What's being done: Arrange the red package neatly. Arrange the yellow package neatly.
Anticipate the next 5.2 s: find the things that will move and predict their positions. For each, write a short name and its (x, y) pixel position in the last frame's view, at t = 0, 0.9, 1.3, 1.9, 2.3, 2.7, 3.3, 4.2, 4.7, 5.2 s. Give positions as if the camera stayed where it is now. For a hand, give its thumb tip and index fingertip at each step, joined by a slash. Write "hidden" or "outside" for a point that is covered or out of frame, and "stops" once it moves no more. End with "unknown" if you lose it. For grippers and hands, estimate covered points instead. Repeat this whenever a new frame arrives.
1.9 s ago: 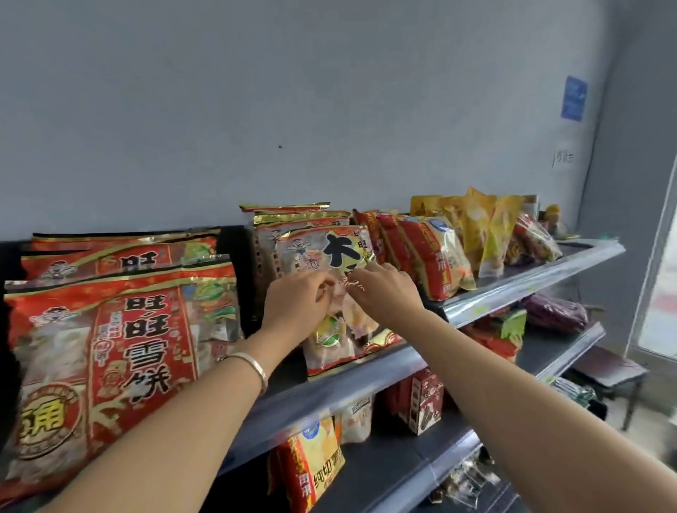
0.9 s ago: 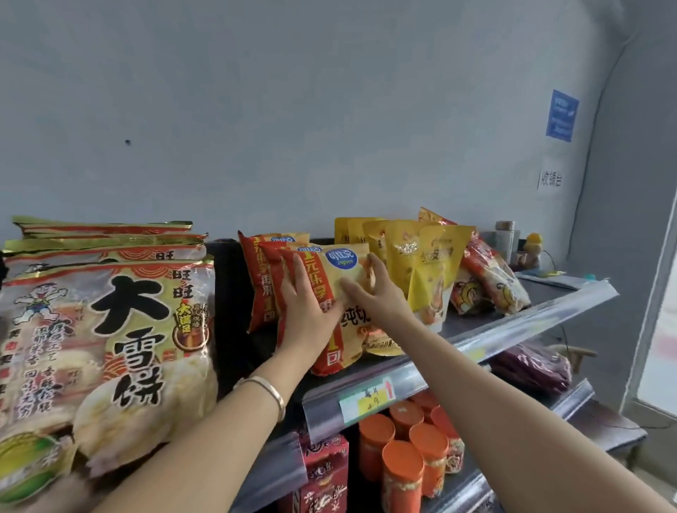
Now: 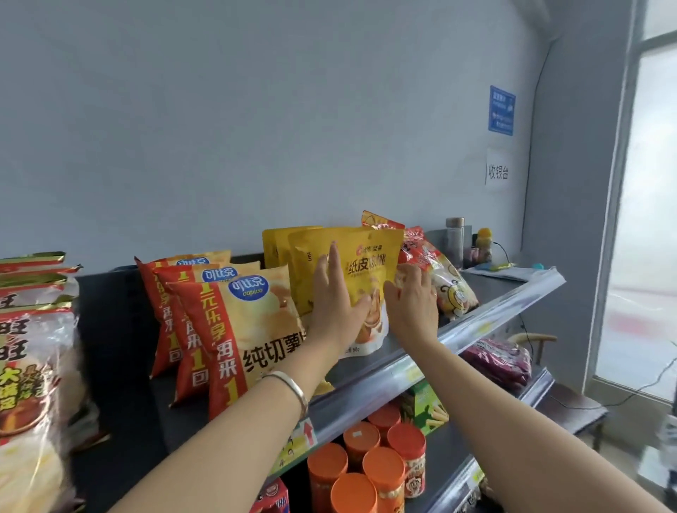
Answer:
red mini biscuit bag with bee cartoon: (442, 278) (442, 278) (442, 278) (430, 277) (425, 273) (431, 273) (433, 283) (429, 280) stops
red mini biscuit bag with bee cartoon: hidden (436, 272) (436, 272) (408, 266) (413, 263) (428, 264) (414, 279) (389, 284) (389, 280) (393, 287)
red mini biscuit bag with bee cartoon: hidden hidden hidden hidden hidden hidden (380, 232) (356, 231) (364, 225) (369, 228)
red mini biscuit bag with bee cartoon: (381, 222) (381, 222) (381, 222) (381, 222) (381, 222) (381, 222) (381, 222) (376, 223) (359, 214) (372, 217)
left hand: (369, 289)/(332, 238) (362, 314)/(335, 269) (403, 310)/(409, 282) (422, 273)/(381, 258) (425, 260)/(375, 263) (445, 261)/(393, 260) (389, 235)/(366, 234) (347, 232)/(361, 243) (358, 222)/(349, 240) (361, 235)/(352, 244)
right hand: (389, 282)/(401, 268) (386, 301)/(391, 281) (412, 291)/(409, 273) (445, 260)/(452, 248) (435, 254)/(433, 263) (447, 255)/(442, 262) (418, 224)/(411, 218) (380, 224)/(377, 223) (361, 215)/(353, 217) (386, 214)/(379, 217)

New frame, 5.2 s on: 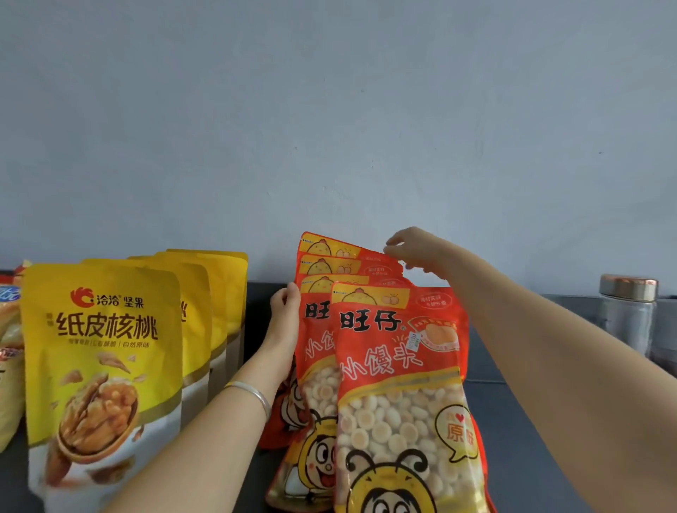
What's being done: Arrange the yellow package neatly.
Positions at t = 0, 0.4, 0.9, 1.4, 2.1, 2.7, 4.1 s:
red mini biscuit bag with bee cartoon: (405, 407) (405, 407) (405, 407) (405, 407) (414, 417) (377, 423) (338, 385)
red mini biscuit bag with bee cartoon: (320, 389) (323, 394) (320, 393) (319, 396) (324, 385) (300, 372) hidden
red mini biscuit bag with bee cartoon: (338, 268) (351, 269) (349, 270) (353, 273) (344, 272) stops
left hand: (293, 276)/(307, 289) (301, 286)/(333, 304) (316, 320)/(325, 332) (282, 298)/(320, 318) (319, 339)/(277, 319) (379, 374)/(322, 339) (319, 364)/(301, 339)
right hand: (387, 248)/(389, 251) (391, 279)/(398, 286) (407, 275)/(404, 271) (410, 254)/(402, 250) (428, 301)/(455, 299) (380, 347)/(424, 369) (356, 377)/(396, 344)

